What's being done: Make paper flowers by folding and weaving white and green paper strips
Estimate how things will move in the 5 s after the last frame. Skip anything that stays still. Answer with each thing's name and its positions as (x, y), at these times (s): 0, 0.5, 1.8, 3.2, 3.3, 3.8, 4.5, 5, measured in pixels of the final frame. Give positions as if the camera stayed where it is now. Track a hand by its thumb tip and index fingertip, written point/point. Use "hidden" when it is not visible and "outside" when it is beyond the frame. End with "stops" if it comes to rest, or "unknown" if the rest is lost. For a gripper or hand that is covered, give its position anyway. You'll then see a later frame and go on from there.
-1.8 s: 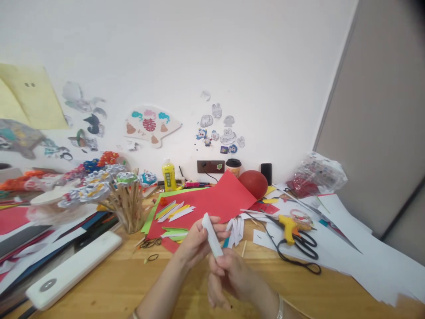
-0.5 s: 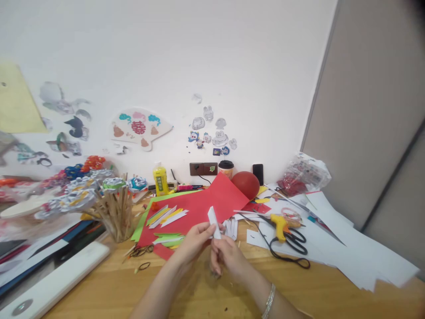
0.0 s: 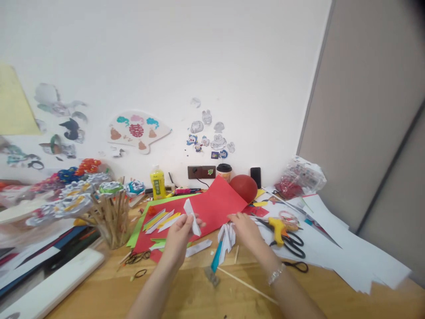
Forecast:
bundle of folded white and green paper strips: (193, 218) (193, 220) hidden (182, 228) (183, 228) (182, 227) (190, 219) (217, 228)
large red paper sheet: (199, 211) (199, 211) (191, 218) (187, 224) stops
thin wire: hidden hidden hidden hidden hidden (205, 199) (207, 210) hidden
right hand: (230, 223)/(227, 221) (231, 203)/(229, 203) (204, 221)/(205, 211) unknown

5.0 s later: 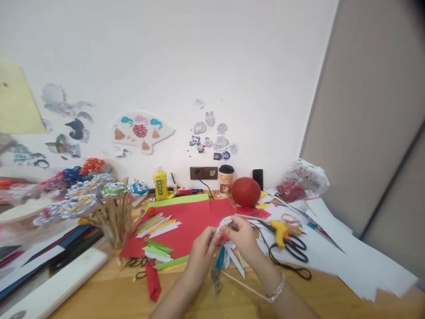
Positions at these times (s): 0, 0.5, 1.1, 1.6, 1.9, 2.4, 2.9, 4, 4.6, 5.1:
bundle of folded white and green paper strips: (220, 231) (213, 226) (214, 225) (219, 233) (228, 249) (212, 238) (212, 225) (219, 239) (221, 229) (222, 233)
left hand: (220, 233)/(221, 240) (216, 226)/(217, 234) (214, 227)/(216, 232) (217, 230)/(215, 238) (227, 246)/(224, 249) (213, 233)/(212, 234) (210, 225)/(201, 225) (219, 234)/(216, 239) (219, 234)/(223, 237) (225, 238)/(225, 249)
right hand: (220, 227)/(224, 230) (227, 221)/(223, 218) (218, 229)/(217, 238) (222, 241)/(225, 245) (231, 247)/(227, 247) (218, 227)/(207, 222) (213, 233)/(212, 227) (217, 245)/(219, 242) (217, 229)/(222, 227) (224, 237)/(223, 234)

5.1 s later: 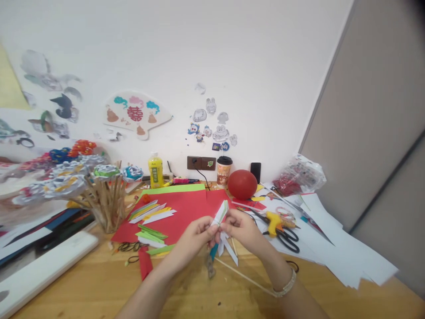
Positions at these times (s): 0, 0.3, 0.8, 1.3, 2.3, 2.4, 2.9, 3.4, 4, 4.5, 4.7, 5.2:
bundle of folded white and green paper strips: (218, 222) (226, 237) (225, 223) (224, 230) (222, 221) (222, 221) (222, 225) (227, 220) (229, 229) (226, 220) (224, 223) (224, 228)
left hand: (221, 226)/(220, 237) (224, 241)/(228, 251) (223, 230)/(225, 234) (222, 228)/(220, 241) (221, 227)/(221, 228) (221, 225)/(221, 233) (222, 223)/(217, 234) (226, 228)/(225, 236) (226, 234)/(224, 247) (225, 226)/(223, 239) (222, 223)/(222, 239) (222, 223)/(223, 242)
right hand: (220, 225)/(218, 222) (226, 243)/(223, 237) (223, 220)/(226, 224) (221, 225)/(224, 231) (219, 218)/(223, 226) (219, 218)/(222, 226) (222, 227)/(219, 221) (221, 221)/(224, 222) (231, 233)/(225, 231) (222, 223)/(223, 226) (225, 228)/(223, 227) (224, 228)/(223, 227)

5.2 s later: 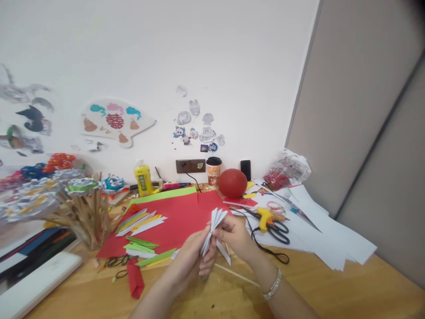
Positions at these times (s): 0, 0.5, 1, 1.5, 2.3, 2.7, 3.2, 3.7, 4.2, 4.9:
thin wire: hidden (211, 227) (211, 229) (212, 230) hidden hidden hidden (214, 235) hidden hidden
left hand: (209, 226)/(212, 245) (214, 228)/(213, 236) (215, 235)/(217, 247) (212, 228)/(213, 246) (214, 228)/(212, 243) (211, 237)/(211, 254) (214, 229)/(217, 243) (212, 239)/(212, 254) (215, 229)/(213, 243) (218, 232)/(214, 241)
right hand: (211, 231)/(211, 230) (213, 226)/(213, 229) (215, 234)/(213, 232) (215, 230)/(214, 233) (211, 226)/(214, 229) (218, 237)/(211, 236) (212, 225)/(217, 231) (219, 234)/(213, 232) (212, 225)/(212, 225) (217, 228)/(214, 230)

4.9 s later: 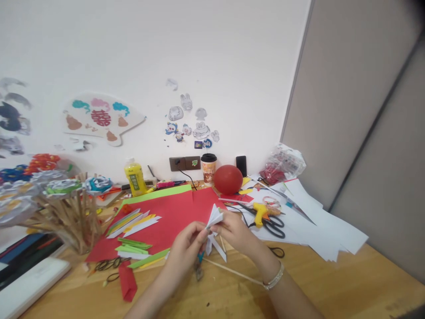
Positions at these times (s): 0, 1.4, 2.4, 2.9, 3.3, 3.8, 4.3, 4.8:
bundle of folded white and green paper strips: (211, 223) (206, 228) (207, 227) (207, 227) (207, 225) (206, 224) (198, 224) (197, 226)
left hand: (211, 230)/(208, 240) (208, 234)/(210, 239) (206, 234)/(208, 246) (206, 233)/(211, 240) (208, 232)/(212, 234) (205, 231)/(211, 230) (205, 230)/(209, 235) (202, 227)/(199, 228)
right hand: (210, 226)/(208, 229) (207, 231)/(204, 219) (206, 234)/(203, 223) (205, 231)/(201, 220) (205, 230)/(199, 216) (206, 228)/(196, 220) (203, 230)/(197, 223) (205, 228)/(201, 227)

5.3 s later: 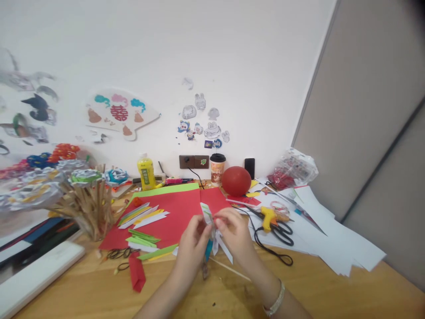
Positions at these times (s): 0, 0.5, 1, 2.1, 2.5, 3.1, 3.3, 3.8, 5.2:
bundle of folded white and green paper strips: (210, 222) (214, 221) (210, 226) (212, 233) (212, 231) (212, 231) (214, 233) (210, 229) (196, 229)
left hand: (213, 226)/(213, 224) (217, 228)/(215, 219) (215, 231)/(213, 225) (211, 237)/(213, 237) (212, 236)/(214, 235) (212, 231)/(214, 233) (211, 230)/(211, 237) (215, 227)/(215, 224) (198, 217)/(198, 222)
right hand: (216, 221)/(214, 217) (220, 220)/(221, 212) (214, 234)/(211, 221) (213, 239)/(214, 231) (214, 233)/(213, 232) (212, 233)/(216, 234) (214, 233)/(217, 238) (211, 233)/(211, 222) (202, 238)/(197, 236)

